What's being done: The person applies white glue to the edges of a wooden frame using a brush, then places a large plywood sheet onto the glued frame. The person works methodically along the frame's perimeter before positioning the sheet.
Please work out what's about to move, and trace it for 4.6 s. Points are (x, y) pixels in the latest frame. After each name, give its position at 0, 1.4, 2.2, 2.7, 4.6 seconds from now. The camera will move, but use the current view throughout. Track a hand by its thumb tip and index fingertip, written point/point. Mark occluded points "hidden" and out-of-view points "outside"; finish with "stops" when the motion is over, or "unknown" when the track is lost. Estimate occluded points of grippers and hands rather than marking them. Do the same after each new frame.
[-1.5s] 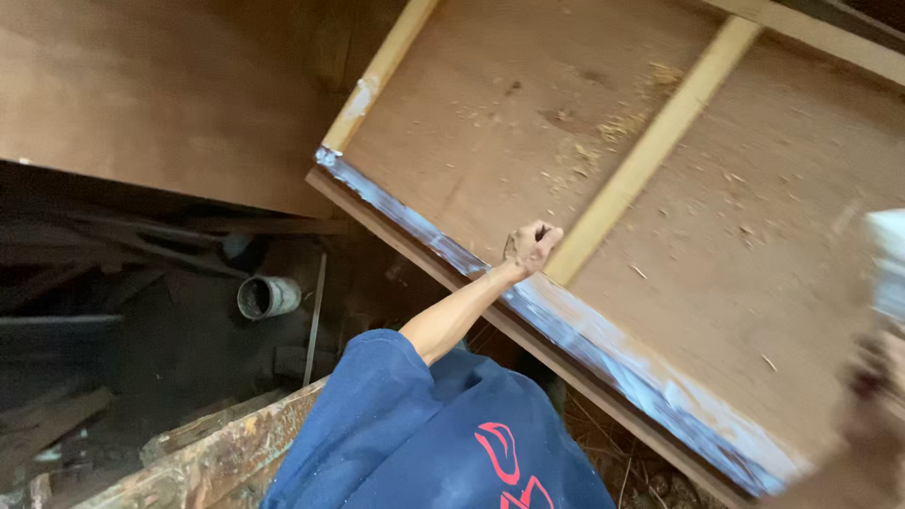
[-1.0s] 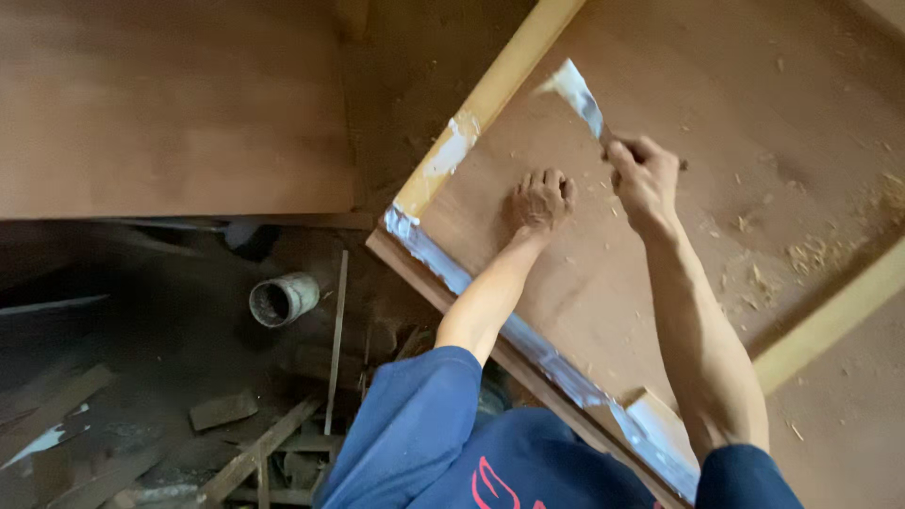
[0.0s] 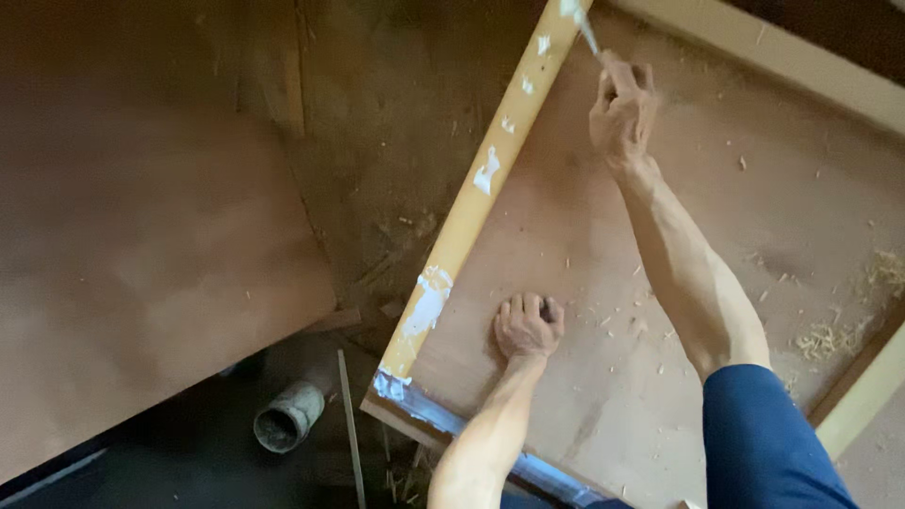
wooden-handled glue spreader: (590, 38) (455, 295) (882, 423) (889, 358) outside
left hand: (550, 296)/(538, 305) (561, 293)/(544, 279) (605, 318)/(589, 317) (737, 388)/(724, 386) outside
right hand: (607, 72)/(603, 56) (501, 298)/(478, 291) (868, 470)/(874, 458) outside outside

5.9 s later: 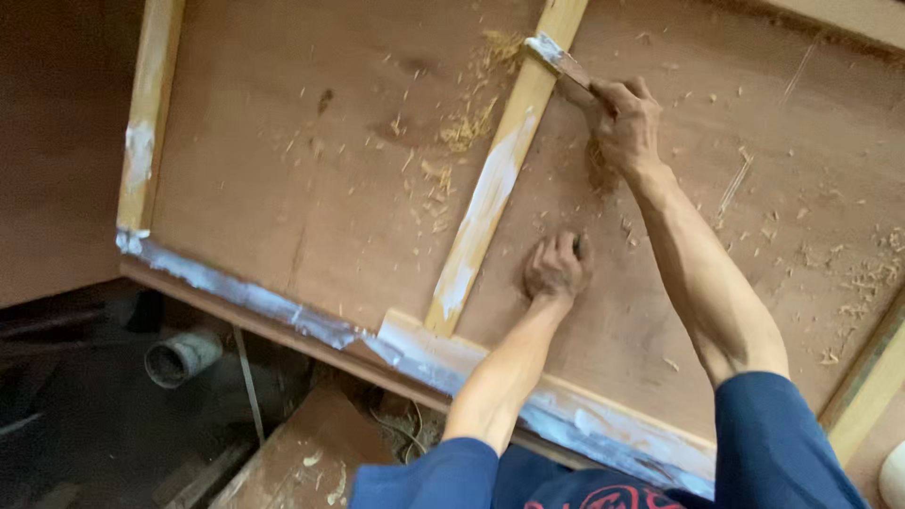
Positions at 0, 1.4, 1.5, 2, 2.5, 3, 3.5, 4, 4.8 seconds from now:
wooden-handled glue spreader: (568, 68) (537, 121) (578, 144) outside outside outside outside outside outside
white plastic glue bucket: (894, 478) (894, 478) (894, 478) (894, 478) outside outside stops
left hand: (584, 232)/(572, 241) (581, 241)/(571, 246) (582, 238)/(571, 241) (792, 417)/(774, 389) outside (751, 434)/(750, 420) (755, 333)/(746, 327) (759, 345)/(751, 338) (768, 336)/(760, 331)
right hand: (594, 96)/(594, 83) (584, 137)/(565, 130) (616, 186)/(608, 172) outside outside outside outside outside outside

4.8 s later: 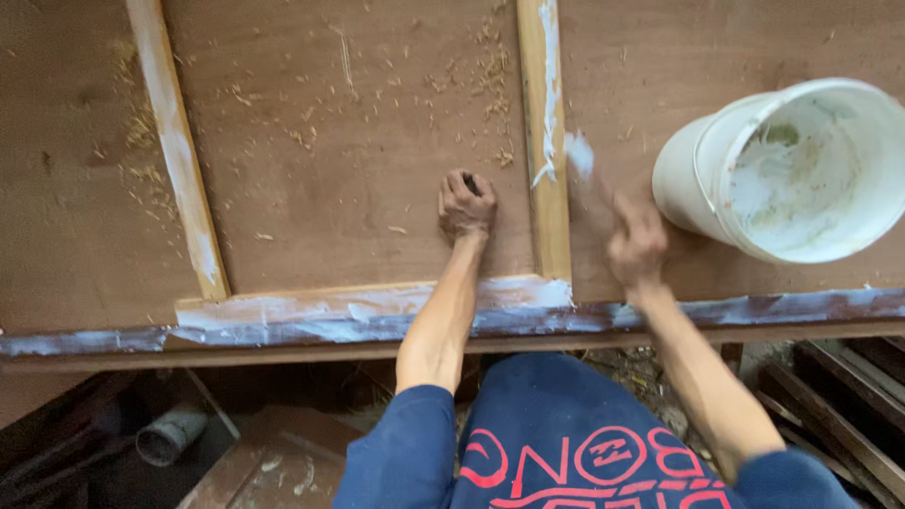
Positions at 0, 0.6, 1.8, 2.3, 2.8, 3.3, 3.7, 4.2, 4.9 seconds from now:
wooden-handled glue spreader: (593, 177) (566, 200) (555, 13) (606, 222) (826, 215) outside outside outside outside
white plastic glue bucket: (781, 173) (781, 173) (781, 173) (781, 173) (777, 166) (813, 154) (840, 161) (864, 161) (864, 161)
left hand: (476, 173)/(466, 173) (473, 170)/(464, 168) (475, 179)/(465, 178) (469, 179)/(458, 176) (728, 226)/(684, 191) (760, 209)/(711, 188) (771, 212)/(722, 191) (807, 323)/(780, 302) (896, 348)/(873, 333)
right hand: (623, 213)/(617, 192) (621, 222)/(599, 206) (582, 36)/(576, 27) (648, 269)/(642, 245) (819, 194)/(811, 187) outside outside outside outside

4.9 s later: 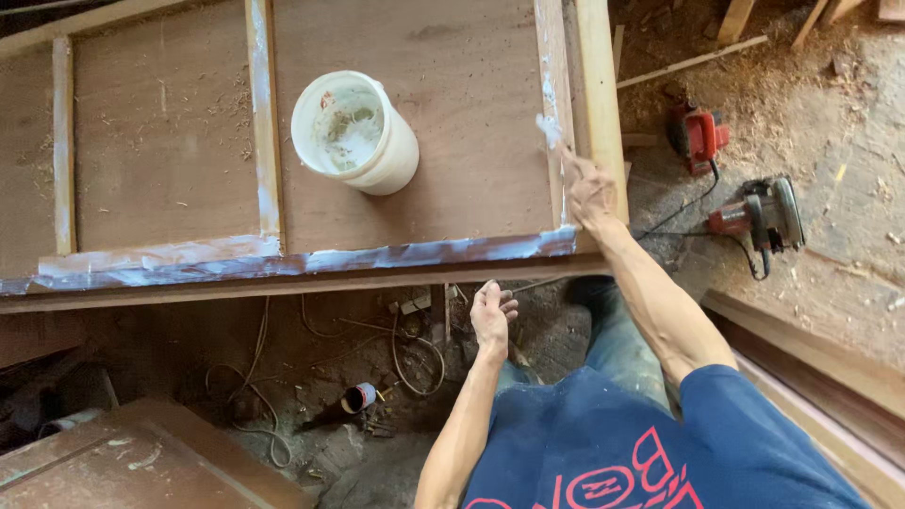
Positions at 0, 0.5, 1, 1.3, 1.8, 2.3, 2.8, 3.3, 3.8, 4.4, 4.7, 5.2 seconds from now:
wooden-handled glue spreader: (557, 144) (565, 5) outside outside outside outside (559, 19) outside outside outside outside outside
left hand: (491, 286)/(496, 283) (518, 175)/(500, 170) (521, 193)/(507, 188) (511, 186)/(497, 191) (512, 151)/(506, 186) (494, 98)/(486, 133) (501, 120)/(490, 143) outside/(528, 15) outside outside outside outside
right hand: (578, 169)/(570, 156) (592, 18)/(577, 7) outside outside outside outside outside outside outside outside outside outside

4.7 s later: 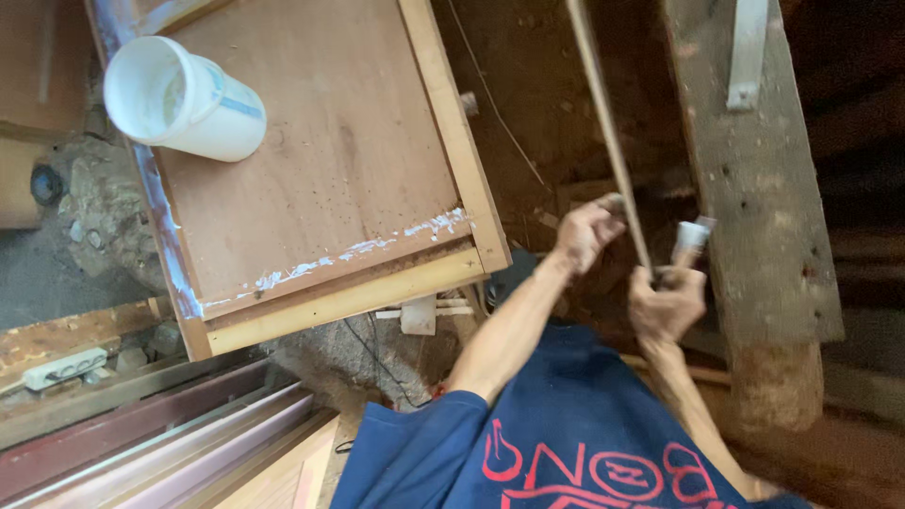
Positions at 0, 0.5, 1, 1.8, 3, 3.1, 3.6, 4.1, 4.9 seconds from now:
wooden-handled glue spreader: (687, 250) (495, 47) (197, 51) (233, 15) (499, 174) (501, 183) (514, 199) (522, 213) hidden
large plywood sheet: (608, 134) (629, 37) outside (606, 18) stops
left hand: (606, 205)/(627, 192) (685, 184)/(697, 175) (615, 94)/(625, 83) (425, 221)/(423, 215) (449, 240)/(446, 239) (450, 240)/(447, 239) (457, 244)/(457, 241) (456, 251)/(455, 249) (422, 130)/(383, 152)
right hand: (647, 264)/(667, 273) (510, 80)/(505, 94) (215, 38)/(212, 48) (247, 6)/(252, 9) (537, 160)/(523, 162) (532, 166)/(519, 170) (547, 174)/(530, 177) (548, 184)/(533, 190) (205, 93)/(199, 88)

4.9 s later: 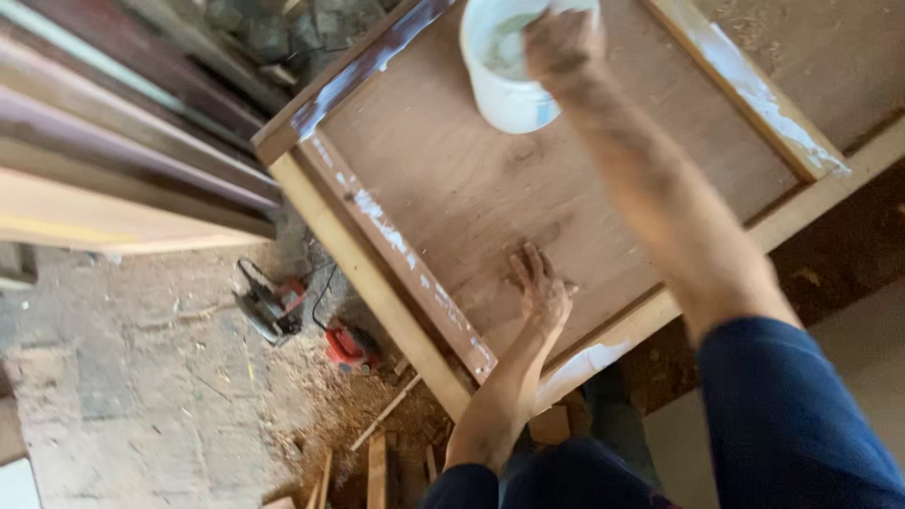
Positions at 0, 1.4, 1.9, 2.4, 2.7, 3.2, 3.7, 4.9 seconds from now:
wooden-handled glue spreader: hidden (670, 312) (747, 259) (708, 292) (834, 218) (693, 78) (548, 23) (836, 204)
left hand: (578, 287)/(540, 250) (569, 275)/(560, 235) (615, 270)/(607, 229) (602, 268)/(606, 223) (600, 274)/(602, 229) (625, 261)/(618, 227) (631, 275)/(624, 251) (684, 241)/(670, 226)
right hand: (533, 55)/(537, 42) (713, 345)/(701, 346) (775, 288)/(772, 281) (758, 314)/(742, 305) (862, 252)/(862, 239) (764, 123)/(749, 112) (572, 42)/(574, 24) (875, 227)/(859, 231)

